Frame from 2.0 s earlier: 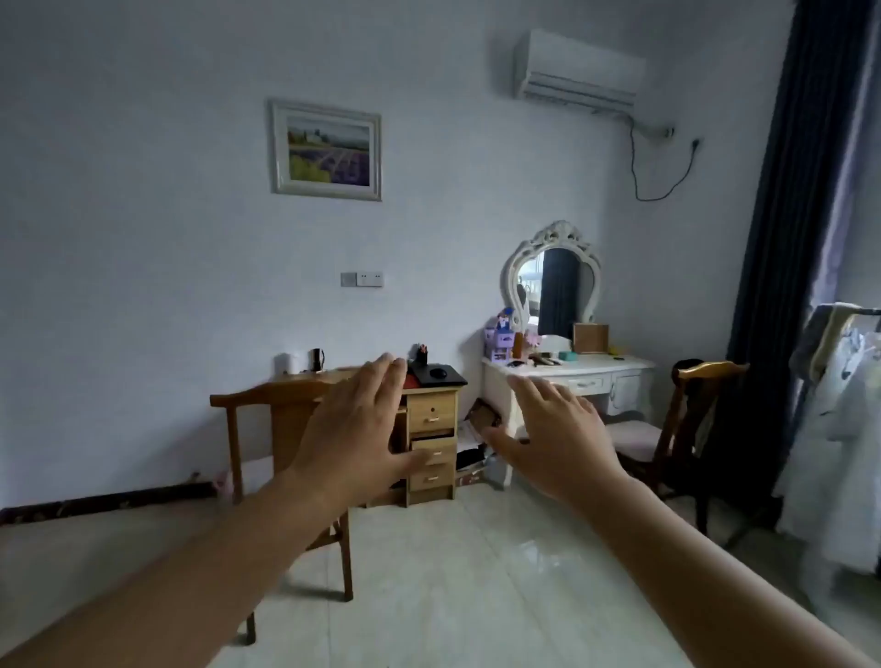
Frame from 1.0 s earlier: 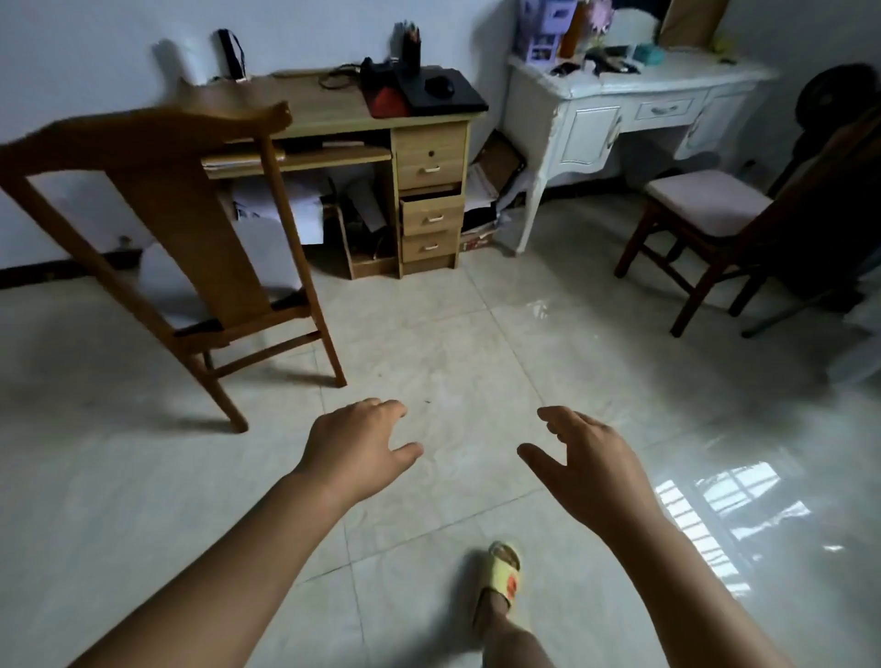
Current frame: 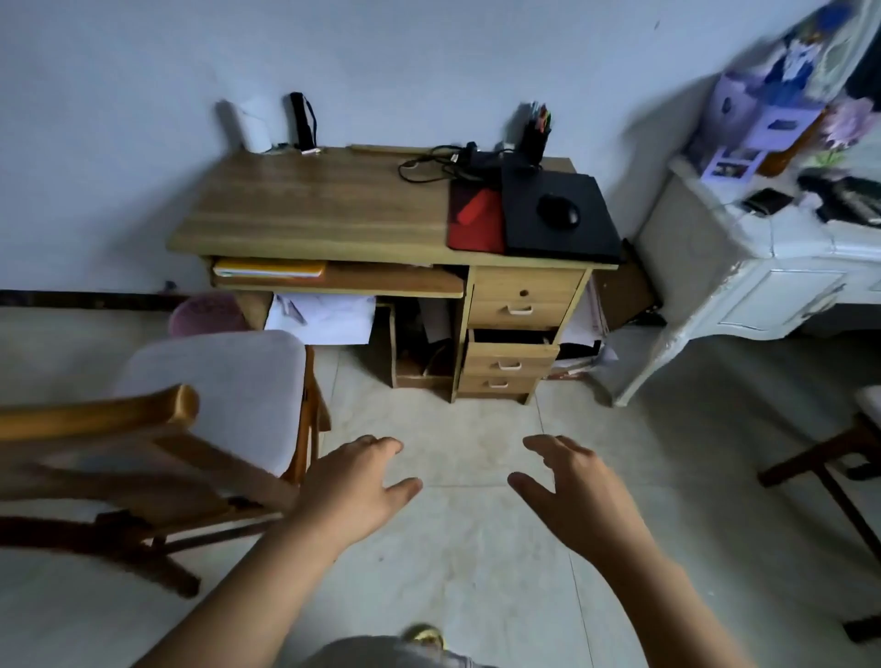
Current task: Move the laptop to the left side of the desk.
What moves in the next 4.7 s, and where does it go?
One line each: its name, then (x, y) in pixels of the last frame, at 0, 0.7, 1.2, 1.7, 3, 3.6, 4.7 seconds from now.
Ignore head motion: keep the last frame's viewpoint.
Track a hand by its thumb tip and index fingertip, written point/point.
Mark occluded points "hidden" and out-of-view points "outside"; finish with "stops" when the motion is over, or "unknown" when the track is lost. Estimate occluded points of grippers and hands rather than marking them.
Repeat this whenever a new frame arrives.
black Lenovo laptop: (557, 218) (557, 218) (557, 218) (557, 218) (534, 250) (519, 259) (363, 278)
black computer mouse: (557, 211) (557, 211) (557, 211) (557, 211) (557, 211) (541, 202) (366, 201)
left hand: (426, 470)/(406, 432) (461, 230)/(447, 221) (443, 183)/(434, 180) (501, 173)/(501, 170) (536, 190)/(567, 171) (499, 179)/(492, 157) (320, 190)/(291, 185)
right hand: (508, 468)/(520, 430) (506, 233)/(508, 228) (471, 171)/(477, 166) (522, 179)/(534, 181) (537, 230)/(596, 234) (550, 219)/(610, 207) (400, 201)/(427, 180)

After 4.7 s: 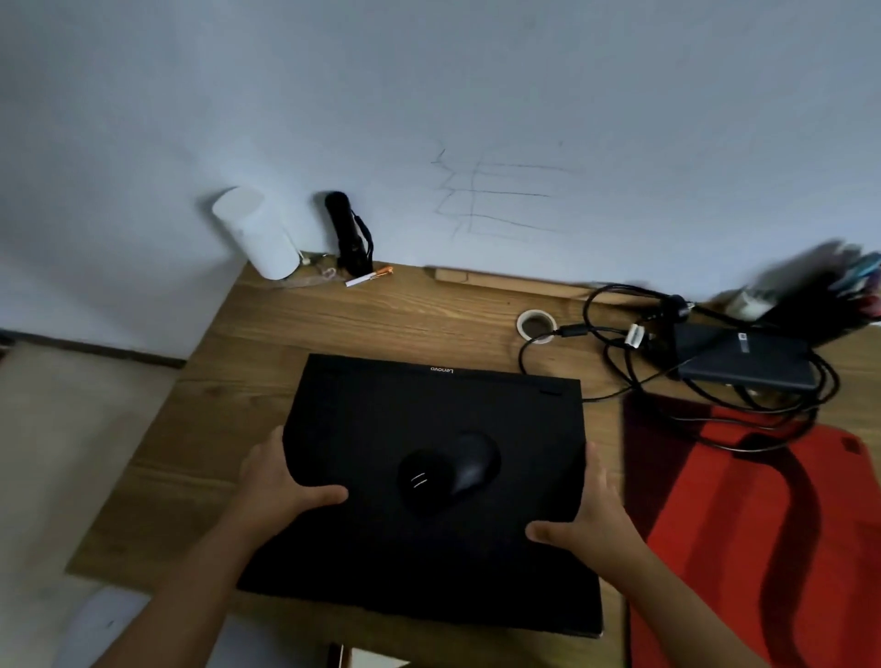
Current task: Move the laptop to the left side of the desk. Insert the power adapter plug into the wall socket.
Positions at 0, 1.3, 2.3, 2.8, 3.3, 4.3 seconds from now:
black Lenovo laptop: (429, 485) (451, 514) (455, 496) stops
black computer mouse: (449, 471) (479, 504) stops
black power adapter brick: (743, 357) (743, 357) (743, 357) (725, 354) (736, 361) (596, 314)
left hand: (353, 497)/(304, 428) (363, 529)/(306, 450) (579, 415)/(570, 363) (701, 368)/(681, 303) (728, 407)/(746, 313) (547, 344)/(601, 263)
right hand: (524, 533)/(582, 435) (540, 562)/(601, 493) (730, 468)/(751, 449) (770, 407)/(789, 389) (797, 421)/(818, 405) (679, 375)/(696, 349)

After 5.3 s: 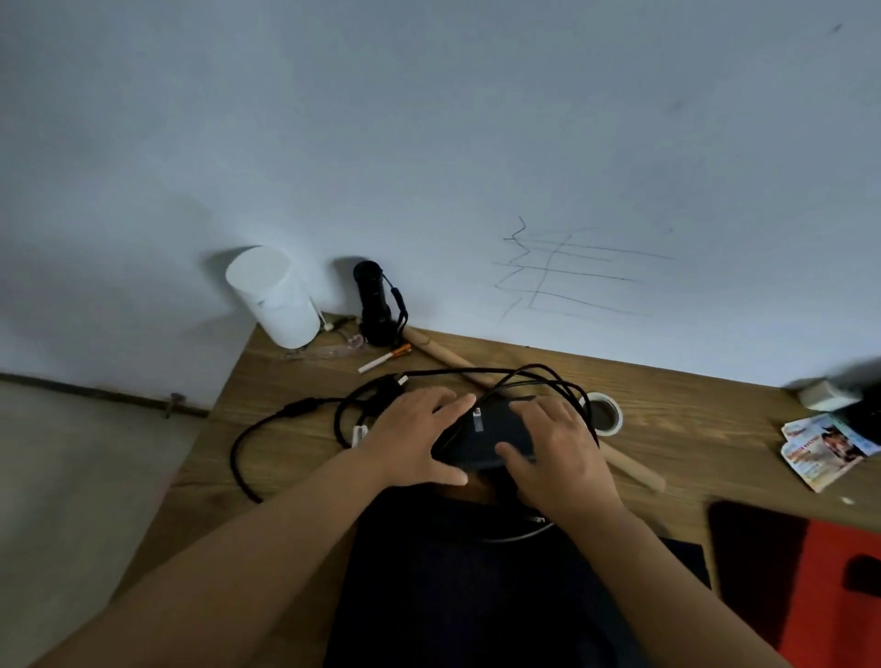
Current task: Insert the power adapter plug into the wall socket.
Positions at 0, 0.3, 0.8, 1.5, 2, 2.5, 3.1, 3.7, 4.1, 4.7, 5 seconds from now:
black power adapter brick: (482, 434) (462, 437) (484, 451) (484, 451) (466, 420) (427, 413) (451, 413) stops
black power plug with cord: (385, 390) (391, 392) (513, 349) (681, 380) (776, 344) (781, 291) outside hidden hidden hidden hidden
left hand: (468, 466)/(470, 387) (390, 404)/(383, 365) (500, 376)/(495, 348) (617, 476)/(630, 443) (451, 457)/(475, 380) (491, 437)/(500, 374) (734, 298)/(769, 217) (762, 84)/(740, 2) (705, 99)/(673, 39) (664, 123)/(636, 74) (682, 130)/(654, 86)
right hand: (498, 442)/(509, 398) (484, 439)/(495, 398) (499, 367)/(493, 396) (697, 385)/(678, 399) (798, 365)/(784, 377) (802, 325)/(782, 324) outside unknown

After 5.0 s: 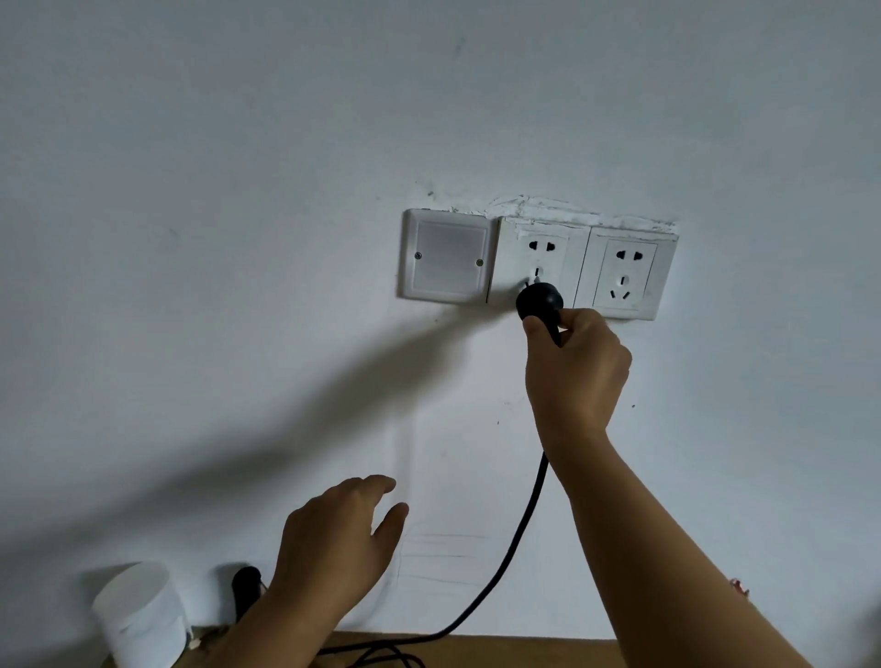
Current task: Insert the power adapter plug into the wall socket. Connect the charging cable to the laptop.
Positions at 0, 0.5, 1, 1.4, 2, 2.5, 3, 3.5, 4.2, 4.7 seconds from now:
black power plug with cord: (538, 303) (534, 312) (540, 304) (541, 300) (537, 283) (533, 289) hidden hidden hidden hidden
left hand: (408, 496)/(401, 467) (414, 495)/(406, 466) (406, 494)/(397, 468) (414, 495)/(406, 468) (438, 441)/(432, 416) (404, 513)/(398, 489) outside outside outside outside
right hand: (540, 313)/(549, 316) (531, 329)/(545, 334) (534, 325)/(548, 329) (540, 313)/(554, 314) (536, 285)/(558, 292) (501, 327)/(540, 321) outside/(454, 634) outside outside outside

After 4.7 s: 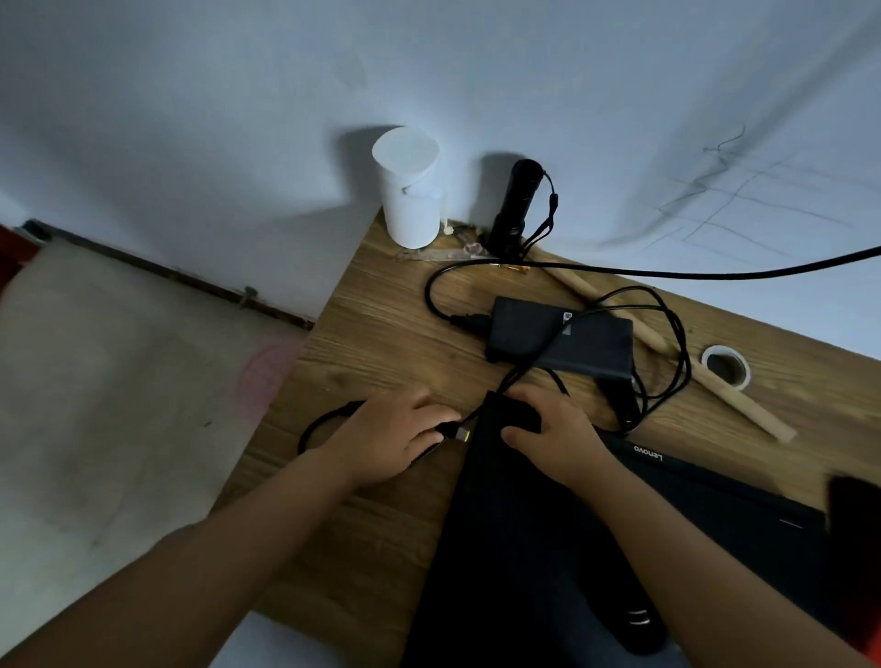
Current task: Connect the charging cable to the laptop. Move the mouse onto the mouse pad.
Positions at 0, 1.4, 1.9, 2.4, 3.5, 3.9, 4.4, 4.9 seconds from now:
black computer mouse: (626, 606) (626, 606) (626, 606) (626, 606) (626, 606) (631, 602) outside outside
left hand: (443, 430)/(458, 405) (453, 433)/(465, 416) (453, 441)/(463, 421) (460, 442)/(471, 423) (599, 546)/(613, 518) (622, 616)/(652, 547) outside/(812, 612) outside
right hand: (502, 426)/(501, 385) (495, 417)/(489, 384) (495, 415)/(489, 382) (493, 414)/(491, 384) (627, 652)/(645, 519) (667, 649)/(661, 546) outside outside

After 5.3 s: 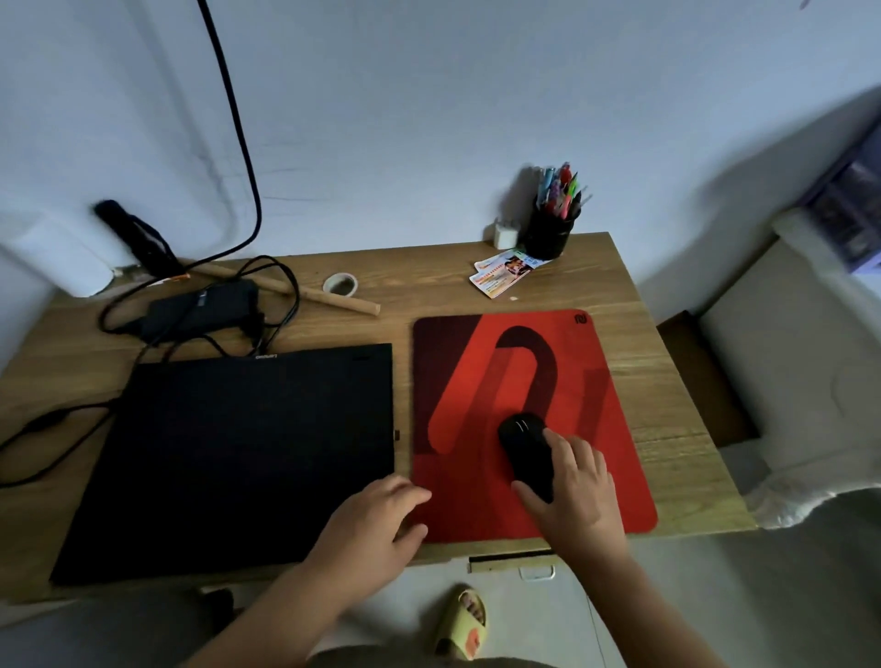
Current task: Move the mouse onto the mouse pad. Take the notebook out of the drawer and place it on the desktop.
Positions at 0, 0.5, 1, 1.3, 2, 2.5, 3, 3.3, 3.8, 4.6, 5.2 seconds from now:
wooden drawer with white handle: hidden (534, 569) (534, 569) (535, 574) (556, 661) outside stops
left hand: (433, 514)/(439, 474) outside/(445, 636) (476, 660)/(477, 632) (473, 593)/(474, 573) (473, 602)/(478, 588) (515, 616)/(524, 586) (491, 592)/(506, 544) (502, 595)/(515, 571) (510, 612)/(512, 556) (518, 627)/(521, 608) (514, 615)/(521, 587)
right hand: (516, 479)/(547, 426) outside/(550, 637) (541, 616)/(548, 592) (523, 567)/(535, 544) (538, 633)/(558, 638) (550, 652)/(558, 634) (549, 637)/(558, 622) (548, 643)/(554, 618) (552, 644)/(566, 617) (554, 646)/(574, 615) (549, 624)/(582, 592)

